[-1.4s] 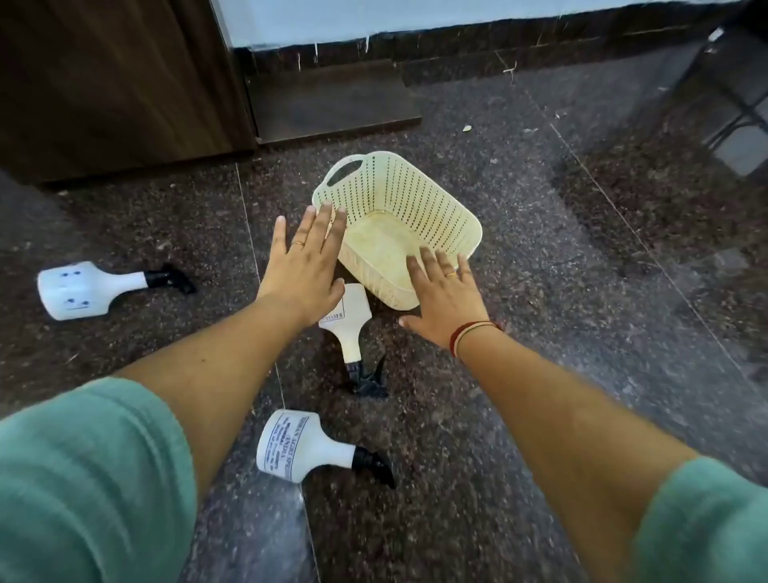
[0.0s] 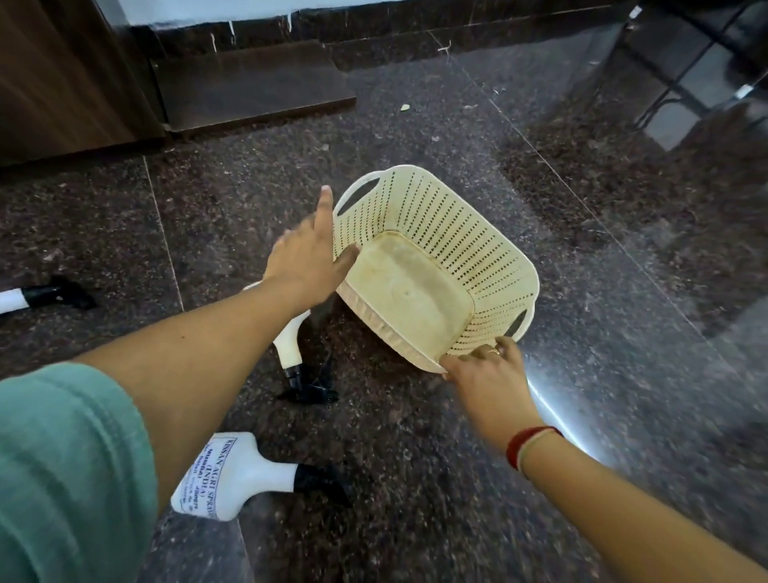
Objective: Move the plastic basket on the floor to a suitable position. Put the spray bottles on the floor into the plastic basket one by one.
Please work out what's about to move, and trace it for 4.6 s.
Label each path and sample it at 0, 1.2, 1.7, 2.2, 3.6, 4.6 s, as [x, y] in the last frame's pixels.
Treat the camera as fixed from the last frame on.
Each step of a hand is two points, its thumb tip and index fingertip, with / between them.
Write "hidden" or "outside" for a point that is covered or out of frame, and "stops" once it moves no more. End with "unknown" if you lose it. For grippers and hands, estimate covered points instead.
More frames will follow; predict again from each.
cream plastic basket: [432, 270] [356, 293] outside outside outside outside
left hand: [357, 245]/[325, 185] [210, 316]/[208, 300] outside outside outside outside
right hand: [459, 379]/[449, 376] [490, 303]/[489, 251] [145, 348]/[117, 258] [112, 524]/[90, 447] [158, 509]/[174, 443] outside

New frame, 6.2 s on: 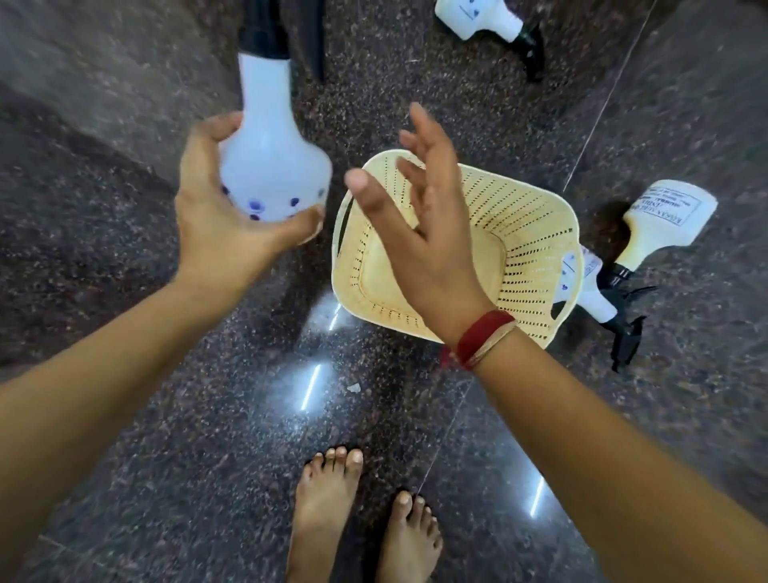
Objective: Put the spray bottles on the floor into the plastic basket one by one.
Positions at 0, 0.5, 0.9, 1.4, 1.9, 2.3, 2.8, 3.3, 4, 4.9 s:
white spray bottle with blue flowers: [274, 154] [464, 235] [437, 228] [428, 272] [457, 287] [457, 287] [457, 287] [457, 287] [430, 298] [417, 284]
white spray bottle with text label: [589, 288] [589, 288] [589, 288] [589, 288] [589, 288] [589, 288] [610, 286] [735, 264] [468, 232] [433, 230]
left hand: [308, 183]/[225, 100] [482, 270]/[427, 204] [381, 378]/[394, 347] [437, 262]/[421, 237] [510, 284]/[488, 218] [623, 341]/[695, 289] [575, 322]/[631, 278] [577, 281]/[601, 226] [417, 285]/[421, 258] [403, 269]/[397, 250]
right hand: [354, 175]/[412, 115] [448, 189]/[501, 166] [411, 248]/[431, 228] [406, 287]/[413, 261] [631, 284]/[648, 232] [586, 339]/[661, 311] [627, 337]/[630, 318] [698, 320]/[704, 266] [506, 232]/[474, 207] [467, 223]/[438, 182]

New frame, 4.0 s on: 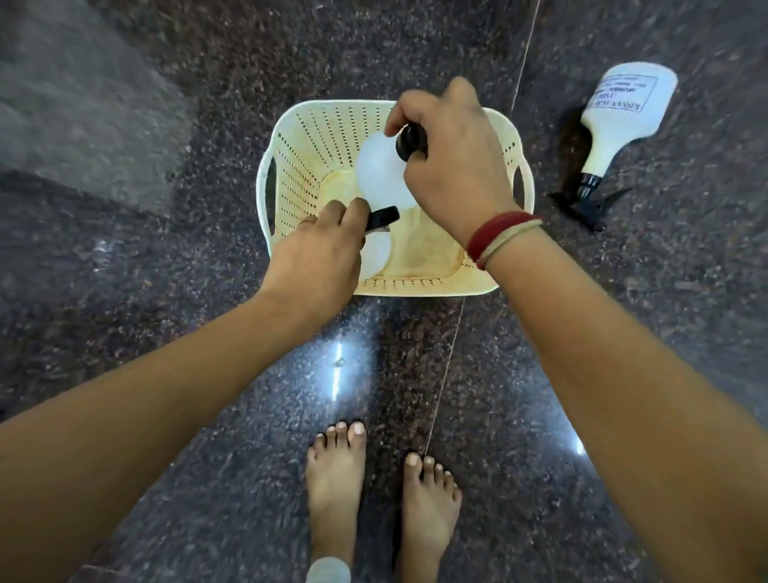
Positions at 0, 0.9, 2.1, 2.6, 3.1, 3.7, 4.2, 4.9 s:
white spray bottle with blue flowers: [366, 249] [350, 237] [342, 251] stops
white spray bottle with text label: [388, 167] [362, 178] [363, 185] [374, 187] [390, 181] [400, 181] [403, 183] [382, 185]
off-white spray bottle with text label: [622, 117] [622, 117] [621, 116] [620, 111] [607, 126] [553, 131] [434, 249] [404, 251]
left hand: [356, 239]/[354, 210] [338, 226]/[327, 208] [337, 417]/[331, 408] [343, 425]/[343, 426] [410, 143]/[369, 131] [395, 155]/[375, 122] [375, 176]/[378, 147] [346, 164]/[350, 149]
right hand: [428, 157]/[390, 138] [395, 161]/[355, 124] [572, 196]/[605, 167] [583, 195]/[578, 158] [635, 111]/[648, 102] [658, 100]/[645, 89] [451, 233]/[427, 229] [412, 238]/[390, 239]

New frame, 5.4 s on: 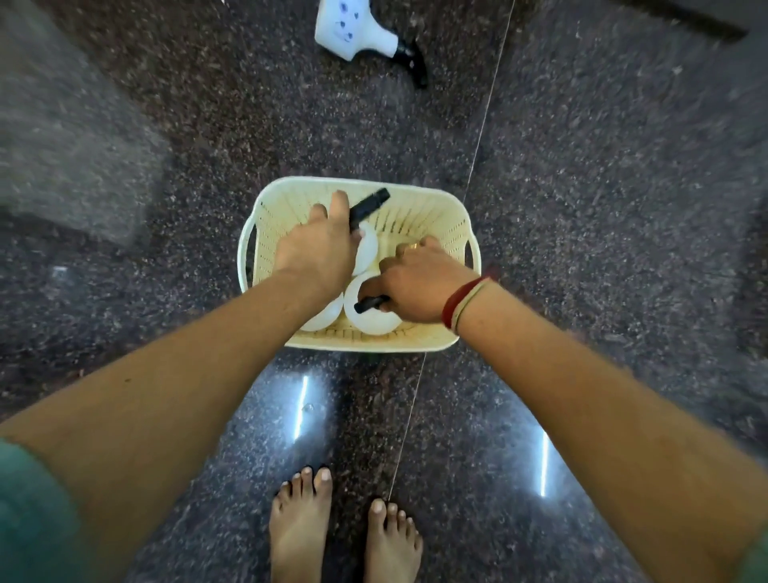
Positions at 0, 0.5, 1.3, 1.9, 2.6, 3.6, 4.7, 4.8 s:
white spray bottle with text label: [364, 244] [346, 243] [346, 243] [346, 243] hidden [364, 236] [353, 242] [352, 242]
white spray bottle with blue flowers: [356, 29] [356, 29] [356, 29] [345, 61] [444, 142] [451, 175] [407, 249] [407, 249]
left hand: [356, 223]/[339, 204] [324, 109]/[293, 66] [331, 83]/[314, 12] [340, 108]/[326, 28] [440, 188]/[426, 74] [358, 239]/[337, 198] [336, 225]/[325, 223] [335, 231]/[323, 224]
right hand: [376, 295]/[356, 292] [356, 124]/[344, 92] [373, 82]/outside [377, 80]/[377, 57] [517, 54]/[484, 57] [503, 146]/[480, 125] [442, 226]/[414, 224] [446, 228]/[419, 219]

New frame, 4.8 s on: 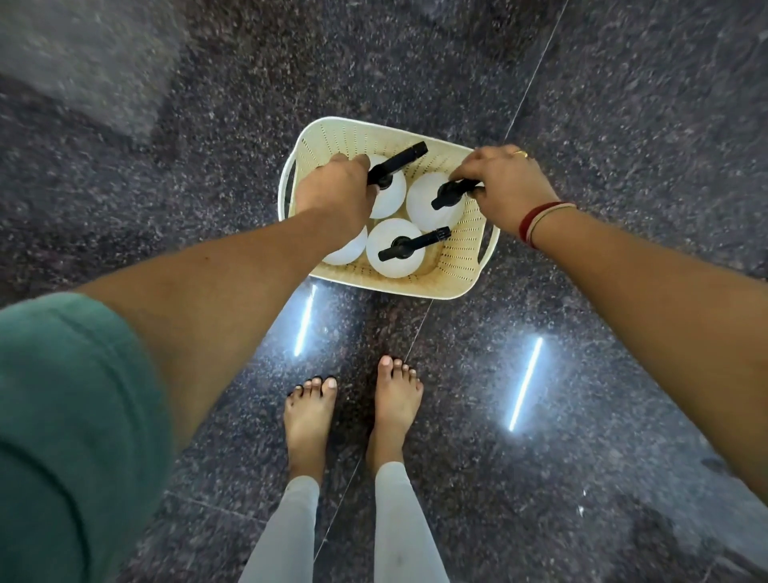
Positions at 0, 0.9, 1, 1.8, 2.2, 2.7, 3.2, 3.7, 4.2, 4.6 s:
white spray bottle with blue flowers: [347, 246] [347, 246] [347, 246] [347, 246] [352, 228] [351, 233] [355, 234] [342, 232] stops
white spray bottle with blue flowers: [434, 201] [427, 203] [428, 203] [469, 179] [469, 179] [469, 179] [469, 179] [436, 200] stops
left hand: [371, 176]/[359, 167] [369, 232]/[363, 194] [388, 253]/[386, 210] [416, 252]/[402, 235] [351, 236]/[327, 196] [326, 229]/[338, 201] [347, 229]/[338, 203] [424, 256]/[415, 208] [423, 195]/[396, 147] [337, 201]/[272, 152]
right hand: [475, 187]/[451, 174] [445, 187]/[456, 176] [451, 185]/[465, 178] [475, 179]/[510, 164] [367, 147]/[408, 161] [376, 170]/[384, 153] [363, 137]/[391, 146] [460, 164]/[494, 178] [512, 164]/[538, 174] [456, 194]/[538, 179]

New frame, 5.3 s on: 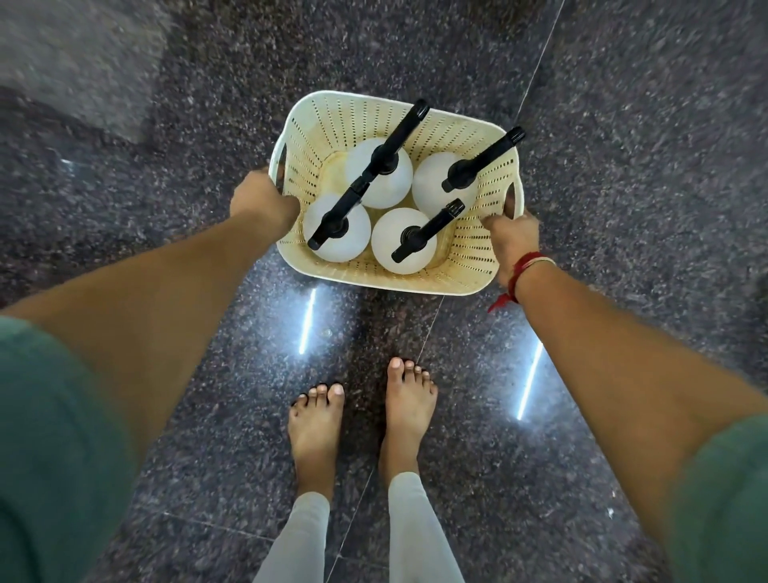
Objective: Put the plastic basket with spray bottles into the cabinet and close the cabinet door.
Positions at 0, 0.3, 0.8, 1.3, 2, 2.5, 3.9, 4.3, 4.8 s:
cream plastic basket: [396, 195] [395, 193] [394, 197] [470, 169] hidden outside outside outside outside
left hand: [286, 200]/[283, 193] [282, 197]/[277, 193] [287, 206]/[274, 194] [307, 163]/[299, 159] unknown
right hand: [483, 224]/[479, 207] [491, 224]/[484, 210] [487, 227]/[499, 219] [595, 211]/[598, 210] outside outside outside outside outside

